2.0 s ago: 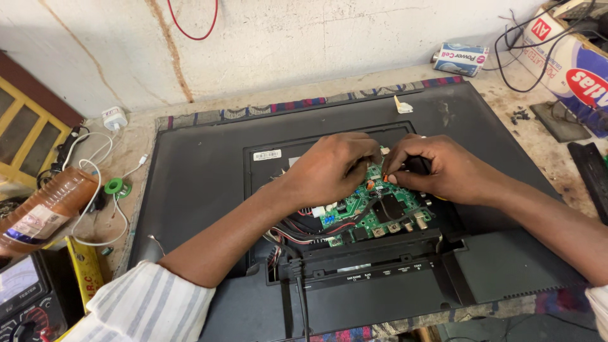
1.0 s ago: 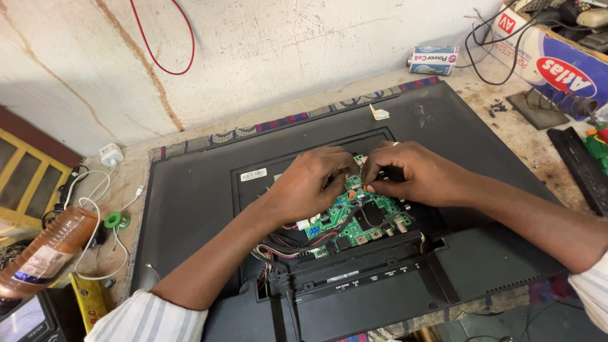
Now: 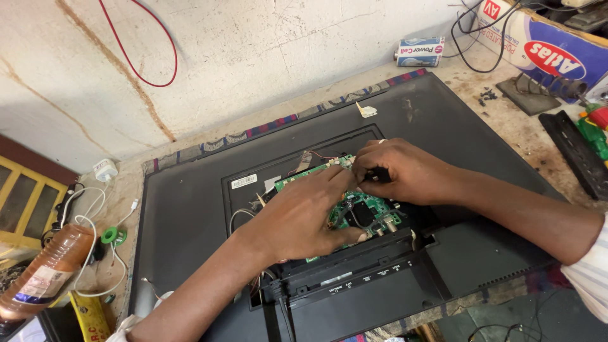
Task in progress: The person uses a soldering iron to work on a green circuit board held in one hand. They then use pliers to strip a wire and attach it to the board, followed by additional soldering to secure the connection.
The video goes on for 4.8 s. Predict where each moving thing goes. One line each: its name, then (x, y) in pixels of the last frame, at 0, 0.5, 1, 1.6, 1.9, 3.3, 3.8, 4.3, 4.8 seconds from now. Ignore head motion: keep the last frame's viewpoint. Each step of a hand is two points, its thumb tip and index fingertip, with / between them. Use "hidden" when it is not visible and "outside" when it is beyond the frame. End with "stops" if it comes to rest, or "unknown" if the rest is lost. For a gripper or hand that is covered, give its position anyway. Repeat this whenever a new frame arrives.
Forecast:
green circuit board: (334, 204) (337, 203) (338, 203) (338, 203) (339, 202) (336, 191) stops
left hand: (359, 239)/(350, 186) (365, 243)/(355, 192) (365, 242)/(351, 187) (365, 240)/(351, 192) (360, 235)/(349, 190) (358, 212)/(340, 174) (373, 242)/(338, 164) (363, 234)/(342, 172) (366, 229)/(340, 164)
right hand: (362, 191)/(363, 182) (362, 191)/(361, 182) (359, 190)/(359, 167) (366, 179)/(361, 163) (367, 168)/(377, 169) (398, 134)/(387, 128) (412, 125)/(400, 116) (406, 129)/(397, 123) (372, 156)/(357, 146)

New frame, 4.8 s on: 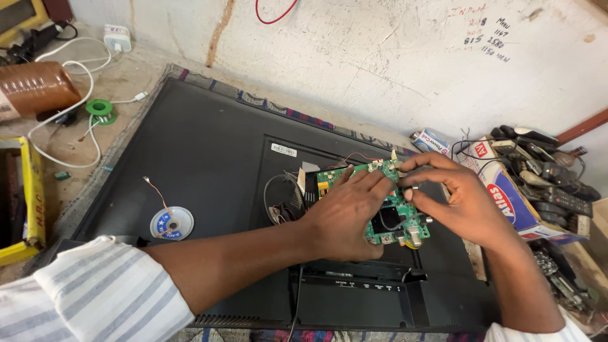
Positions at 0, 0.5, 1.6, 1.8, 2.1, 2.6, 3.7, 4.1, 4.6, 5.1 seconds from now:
left hand: (376, 249)/(387, 190) (374, 253)/(383, 202) (371, 254)/(381, 200) stops
right hand: (409, 199)/(403, 185) (400, 205)/(394, 194) (401, 205)/(397, 194) (401, 206)/(397, 197) (399, 206)/(397, 199) (399, 204)/(394, 197) (398, 207)/(394, 202) (398, 207)/(392, 199) stops

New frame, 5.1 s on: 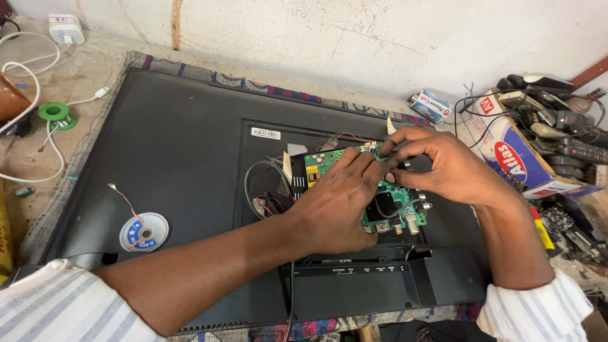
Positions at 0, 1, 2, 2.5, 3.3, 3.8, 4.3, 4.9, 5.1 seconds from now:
green circuit board: (365, 189) (361, 156) (325, 133) (321, 133) (345, 142) (349, 143) (350, 141) (333, 137) (327, 136)
red and yellow soldering iron: (535, 214) (535, 214) (535, 214) (535, 214) (570, 244) (501, 242) (488, 227) (465, 152) (440, 156)
left hand: (365, 236)/(380, 169) (367, 186)/(363, 127) (316, 151)/(322, 125) (309, 153)/(313, 123) (341, 162)/(348, 113) (344, 164)/(351, 111) (346, 160)/(352, 107) (325, 147)/(317, 117) (318, 146)/(313, 120)
right hand: (394, 184)/(386, 172) (542, 149)/(543, 123) (535, 291)/(542, 264) (516, 254)/(540, 221) outside/(584, 245) (555, 264)/(541, 254) (532, 249)/(516, 246) (490, 160)/(482, 144) (467, 165)/(459, 148)

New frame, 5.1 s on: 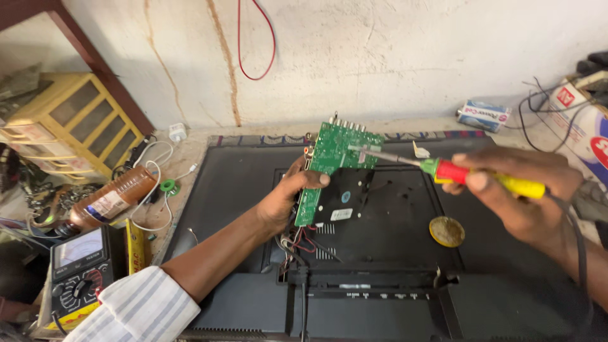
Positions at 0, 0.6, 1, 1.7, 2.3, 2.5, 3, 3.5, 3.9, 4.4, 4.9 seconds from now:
red and yellow soldering iron: (447, 172) (437, 175) stops
right hand: (472, 177)/(463, 160) (454, 188)/(448, 168) (454, 188)/(446, 169) (452, 190)/(444, 173) (455, 188)/(447, 169) (454, 188)/(445, 170) (454, 189)/(447, 172) stops

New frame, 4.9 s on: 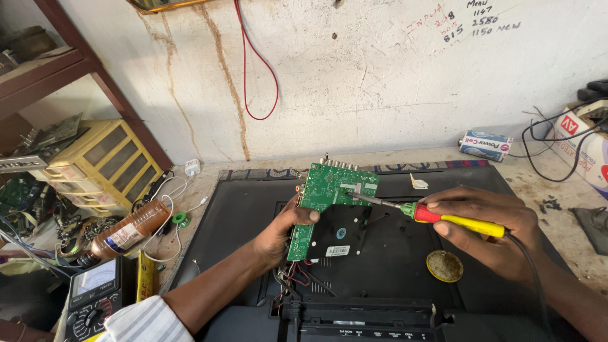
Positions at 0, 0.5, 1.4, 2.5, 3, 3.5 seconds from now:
green circuit board: (330, 209) (330, 209) (330, 209) (332, 210) (331, 230) (341, 201)
red and yellow soldering iron: (423, 212) (424, 211) (425, 210) (428, 210) (445, 206) (460, 202)
left hand: (314, 218)/(321, 191) (314, 218)/(320, 191) (314, 220)/(322, 191) (315, 219)/(326, 193) (323, 205)/(335, 177) (328, 214)/(336, 169)

